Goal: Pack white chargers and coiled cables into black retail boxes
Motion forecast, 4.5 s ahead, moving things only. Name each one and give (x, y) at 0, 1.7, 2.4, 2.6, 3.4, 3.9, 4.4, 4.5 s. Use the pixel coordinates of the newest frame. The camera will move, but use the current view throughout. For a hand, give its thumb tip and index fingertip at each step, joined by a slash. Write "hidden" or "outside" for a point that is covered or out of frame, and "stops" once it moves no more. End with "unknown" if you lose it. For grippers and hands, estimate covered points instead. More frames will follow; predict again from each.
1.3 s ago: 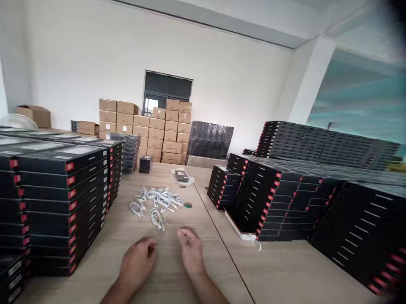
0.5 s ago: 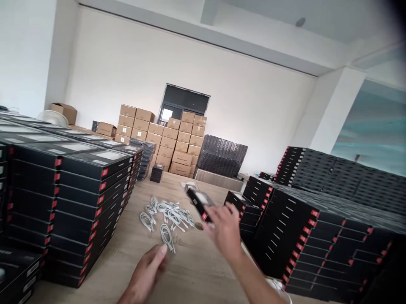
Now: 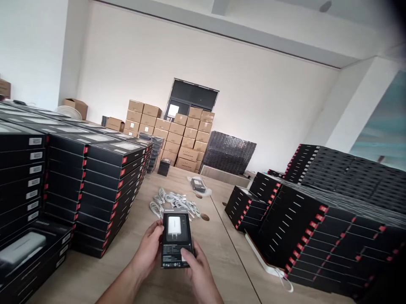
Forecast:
black retail box with window: (176, 241) (175, 246) (135, 250) (132, 253) stops
white charger in clear plastic tray: (175, 230) hidden (182, 286) (184, 278) (186, 291) stops
coiled white cable: (178, 223) (178, 223) (178, 223) (178, 223) (183, 243) (190, 249) stops
left hand: (167, 223)/(169, 220) (170, 259)/(186, 229) (149, 243)/(149, 220) (172, 262)/(180, 248) (181, 242)/(179, 245) (192, 258)/(190, 257) (185, 246)/(186, 259) (185, 245)/(185, 257)
right hand: (184, 243)/(186, 226) (193, 244)/(195, 244) (191, 251)/(193, 261) (187, 235)/(187, 246) (198, 237)/(199, 235) (209, 235)/(204, 242) stops

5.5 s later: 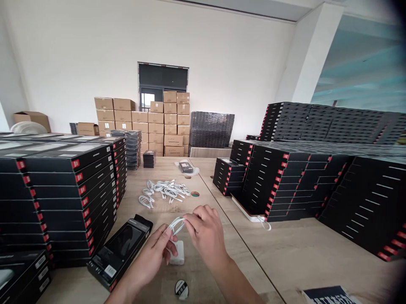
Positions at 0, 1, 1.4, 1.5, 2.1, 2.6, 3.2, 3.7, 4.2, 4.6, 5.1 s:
white charger in clear plastic tray: (179, 262) (179, 262) (179, 262) (179, 262) (179, 262) (179, 238) (164, 217) (163, 216) (163, 219) (161, 220) (160, 217)
coiled white cable: (176, 227) (171, 230) (171, 226) (171, 225) (206, 234) (205, 227) (176, 228) (173, 230) (171, 235) (169, 233) (169, 229)
left hand: (172, 227)/(176, 240) (177, 235)/(176, 241) (172, 226)/(172, 234) (172, 226)/(173, 232) (166, 233)/(157, 248) (172, 248)/(172, 249) (170, 227)/(164, 220) (168, 227)/(164, 221) (170, 228)/(163, 226) (169, 227)/(161, 225) (169, 225)/(160, 224)
right hand: (187, 217)/(184, 221) (176, 220)/(174, 228) (182, 214)/(184, 208) (185, 212)/(188, 204) (208, 202)/(202, 206) (208, 203)/(202, 203) (179, 219)/(179, 203) (182, 219)/(177, 210) (177, 222)/(175, 211) (173, 228)/(171, 216) (175, 233)/(174, 217)

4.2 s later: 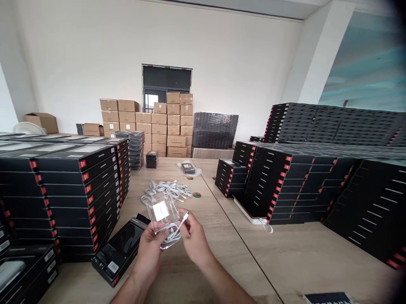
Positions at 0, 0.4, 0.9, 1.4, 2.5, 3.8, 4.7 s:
white charger in clear plastic tray: (164, 219) (162, 219) (161, 216) (161, 220) (159, 222) (165, 229) (156, 234)
coiled white cable: (171, 234) (170, 232) (170, 228) (169, 233) (167, 236) (172, 243) (160, 250)
left hand: (170, 227)/(164, 226) (170, 227)/(162, 224) (170, 224)/(161, 223) (169, 228)/(163, 224) (163, 222)/(158, 205) (173, 230)/(168, 211) (160, 233)/(159, 216)
right hand: (177, 222)/(176, 211) (173, 227)/(172, 215) (176, 233)/(174, 216) (172, 232)/(172, 215) (175, 220)/(174, 216) (175, 219)/(171, 212) (173, 239)/(164, 214)

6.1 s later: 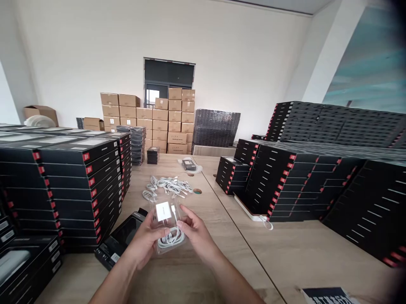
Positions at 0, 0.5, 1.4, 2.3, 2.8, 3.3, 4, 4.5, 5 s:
black retail box with window: (121, 239) (121, 239) (124, 238) (145, 230) (165, 232) (180, 235) (179, 227) (179, 230) (179, 231)
white charger in clear plastic tray: (167, 223) (166, 223) (182, 228) (184, 208) (185, 216) (182, 210) (178, 229) stops
coiled white cable: (171, 238) (169, 241) (178, 242) (174, 217) (176, 231) (191, 219) (187, 231) stops
left hand: (172, 229)/(166, 205) (173, 233)/(158, 202) (150, 231)/(143, 216) (160, 236)/(166, 202) (168, 245)/(173, 203) (177, 229)/(155, 192) (172, 223)/(176, 206) (166, 218)/(166, 211) (168, 220)/(175, 215)
right hand: (179, 221)/(180, 204) (174, 235)/(171, 219) (196, 211)/(196, 206) (200, 206)/(201, 195) (191, 227)/(185, 216) (200, 204)/(193, 206) (196, 209)/(198, 206) (191, 214)/(193, 205) (190, 215)/(186, 215)

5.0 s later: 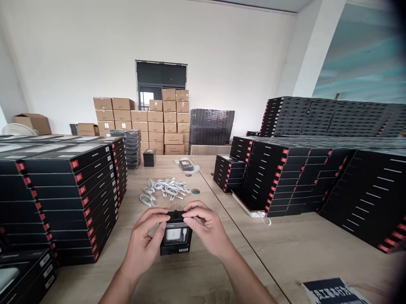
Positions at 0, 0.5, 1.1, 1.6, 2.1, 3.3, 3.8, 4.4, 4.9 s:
black retail box with window: (176, 234) (179, 233) (174, 233) (27, 278) (4, 271) (15, 262) stops
white charger in clear plastic tray: (174, 235) (181, 226) (175, 223) (28, 267) outside outside stops
black retail box with window: (230, 160) (230, 160) (230, 160) (230, 160) (230, 160) (190, 170) (158, 233) (149, 232) (155, 231)
left hand: (163, 224)/(171, 218) (168, 225)/(165, 202) (174, 233)/(168, 209) outside/(22, 261) outside (161, 211)/(168, 216) (148, 213)/(150, 202) (158, 242)/(171, 209) (162, 243)/(173, 209)
right hand: (186, 217)/(182, 218) (195, 205)/(192, 200) (192, 206)/(190, 203) (178, 216)/(174, 216) (177, 226)/(171, 227) (195, 179)/(191, 172) (163, 228)/(162, 216) (172, 229)/(169, 211) (187, 227)/(182, 209)

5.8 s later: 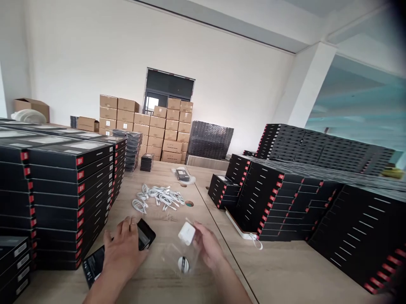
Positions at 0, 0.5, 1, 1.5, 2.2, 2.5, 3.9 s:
white charger in clear plastic tray: (185, 246) (170, 260) (164, 268) (164, 279) stops
coiled white cable: (139, 206) (139, 206) (137, 206) (167, 242) (172, 239) (170, 233) (169, 231)
left hand: (141, 244)/(138, 217) (171, 281)/(181, 254) (164, 258)/(165, 228) (166, 229)/(165, 241) (170, 233)/(174, 237) (176, 242)/(168, 236) (169, 227)/(169, 239)
right hand: (192, 221)/(191, 225) (169, 217)/(169, 225) (143, 200)/(145, 198) (177, 232)/(177, 226) (185, 223)/(183, 218) (182, 225)/(178, 232) (179, 234)/(175, 238)

